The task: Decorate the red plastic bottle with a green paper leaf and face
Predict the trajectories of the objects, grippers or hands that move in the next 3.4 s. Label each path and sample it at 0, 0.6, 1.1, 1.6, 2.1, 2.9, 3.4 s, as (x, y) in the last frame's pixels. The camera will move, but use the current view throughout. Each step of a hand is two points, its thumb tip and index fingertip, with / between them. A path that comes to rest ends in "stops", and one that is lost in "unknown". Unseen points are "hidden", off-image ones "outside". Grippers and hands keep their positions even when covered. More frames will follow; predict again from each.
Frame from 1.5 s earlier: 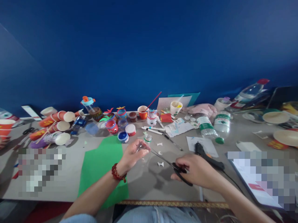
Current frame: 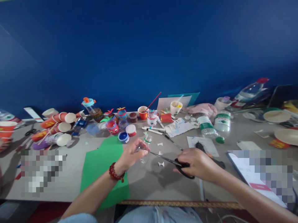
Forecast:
black-handled scissors: (174, 162) (176, 163) (179, 164) (179, 166) (191, 164) (179, 164) (180, 165)
left hand: (147, 151)/(146, 148) (147, 152)/(147, 148) (150, 156)/(149, 150) (152, 158)/(148, 150) (144, 156)/(143, 148) (151, 154)/(147, 144) (151, 155)/(146, 146)
right hand: (174, 166)/(187, 170) (174, 168)/(188, 169) (177, 167)/(192, 171) (177, 173)/(192, 171) (188, 166)/(207, 169) (176, 171)/(192, 171) (178, 171)/(194, 172)

